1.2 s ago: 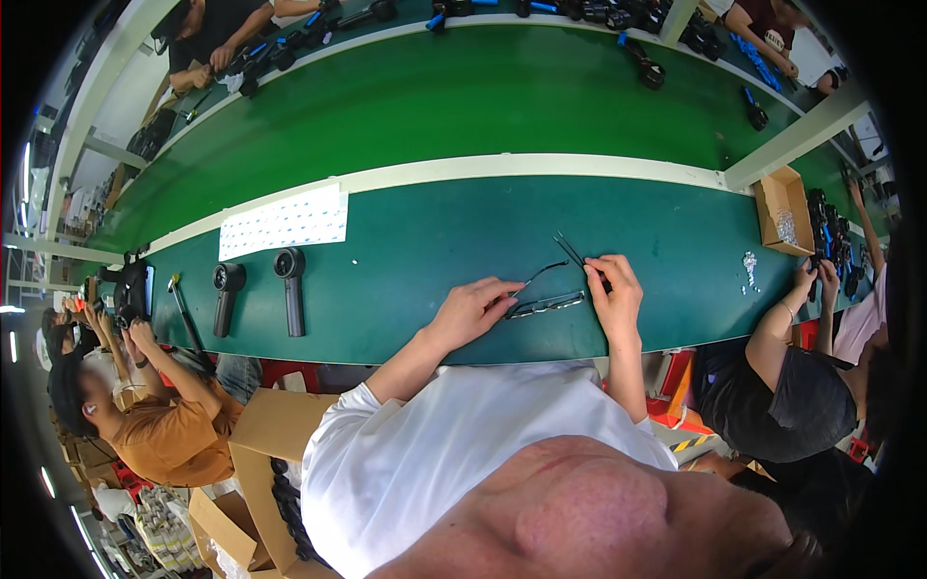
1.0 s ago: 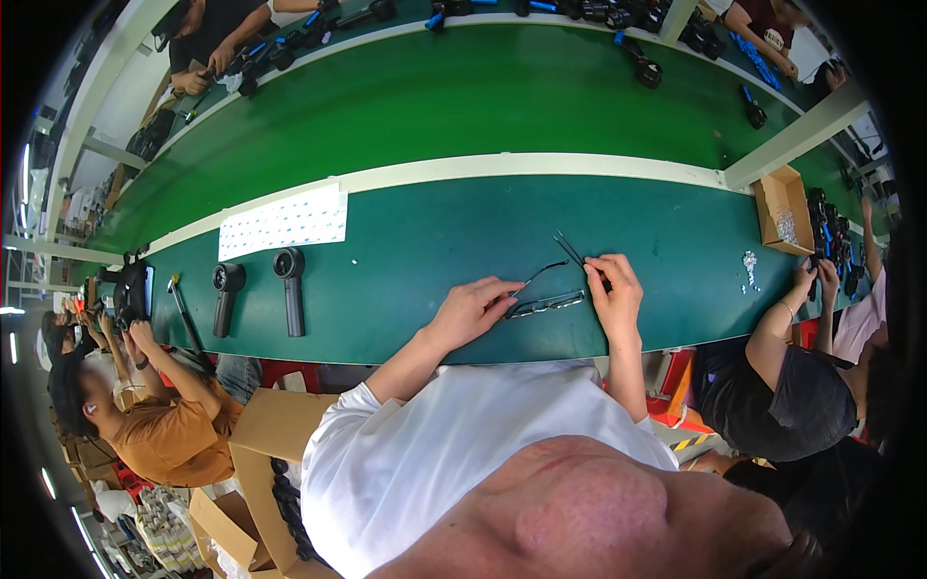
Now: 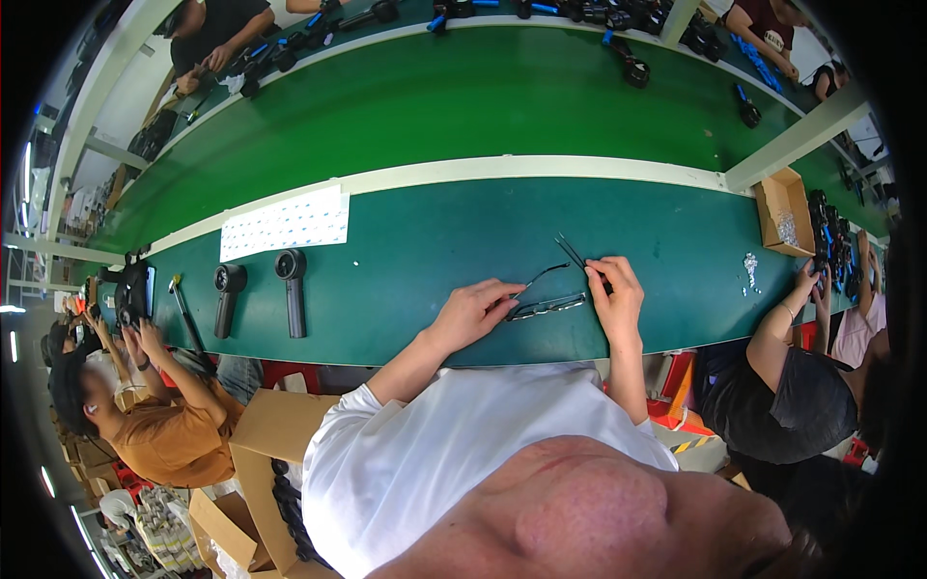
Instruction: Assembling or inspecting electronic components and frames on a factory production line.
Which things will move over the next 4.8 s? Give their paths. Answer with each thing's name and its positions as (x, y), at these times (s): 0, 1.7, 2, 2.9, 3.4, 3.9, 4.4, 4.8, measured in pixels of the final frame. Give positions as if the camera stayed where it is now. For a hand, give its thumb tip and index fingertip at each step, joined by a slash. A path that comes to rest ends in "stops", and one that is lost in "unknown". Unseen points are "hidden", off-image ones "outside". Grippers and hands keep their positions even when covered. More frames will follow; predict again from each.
left hand: (512, 305)/(521, 290) (519, 300)/(528, 284) (523, 300)/(530, 285) (522, 295)/(527, 280) (513, 304)/(520, 287) (520, 301)/(523, 278) (537, 292)/(526, 278) (542, 279)/(544, 263)
right hand: (591, 270)/(592, 263) (596, 259)/(598, 254) (589, 242)/(596, 246) (579, 212)/(580, 218) (567, 220)/(572, 226) (550, 218)/(568, 225) (549, 224)/(567, 228) (555, 224)/(567, 230)

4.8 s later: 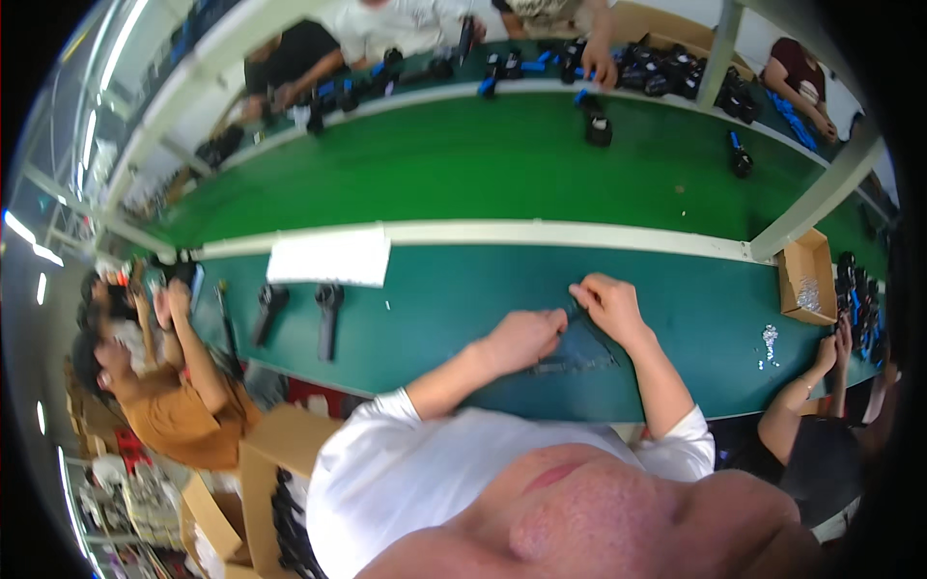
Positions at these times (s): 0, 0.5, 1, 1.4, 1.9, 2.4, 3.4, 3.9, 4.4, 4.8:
left hand: (556, 342)/(560, 327) (558, 336)/(569, 317) (573, 332)/(581, 322) (573, 328)/(578, 319) (579, 315)/(581, 303) (575, 319)/(577, 307) (571, 329)/(576, 317) stops
right hand: (573, 291)/(586, 297) (570, 298)/(576, 299) (580, 295)/(584, 295) (576, 292)/(580, 292) (584, 281)/(583, 281) (577, 287)/(577, 289) (574, 294)/(579, 293) (605, 275)/(601, 275) (592, 439)/(595, 448) (582, 391)/(588, 382)

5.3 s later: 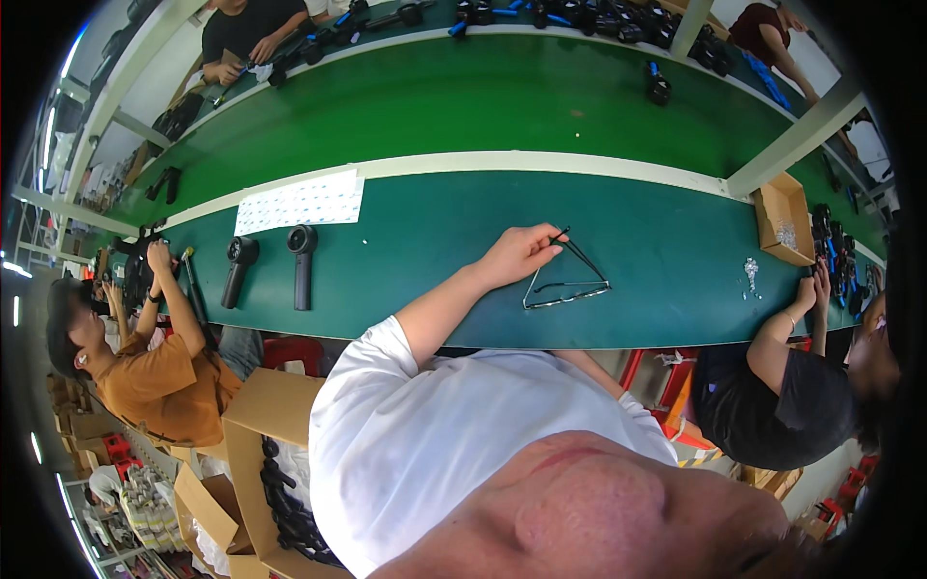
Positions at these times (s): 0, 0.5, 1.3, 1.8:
right hand: (560, 327)/(563, 317) (547, 342)/(547, 330) (532, 345)/(530, 331) (606, 331)/(597, 321)

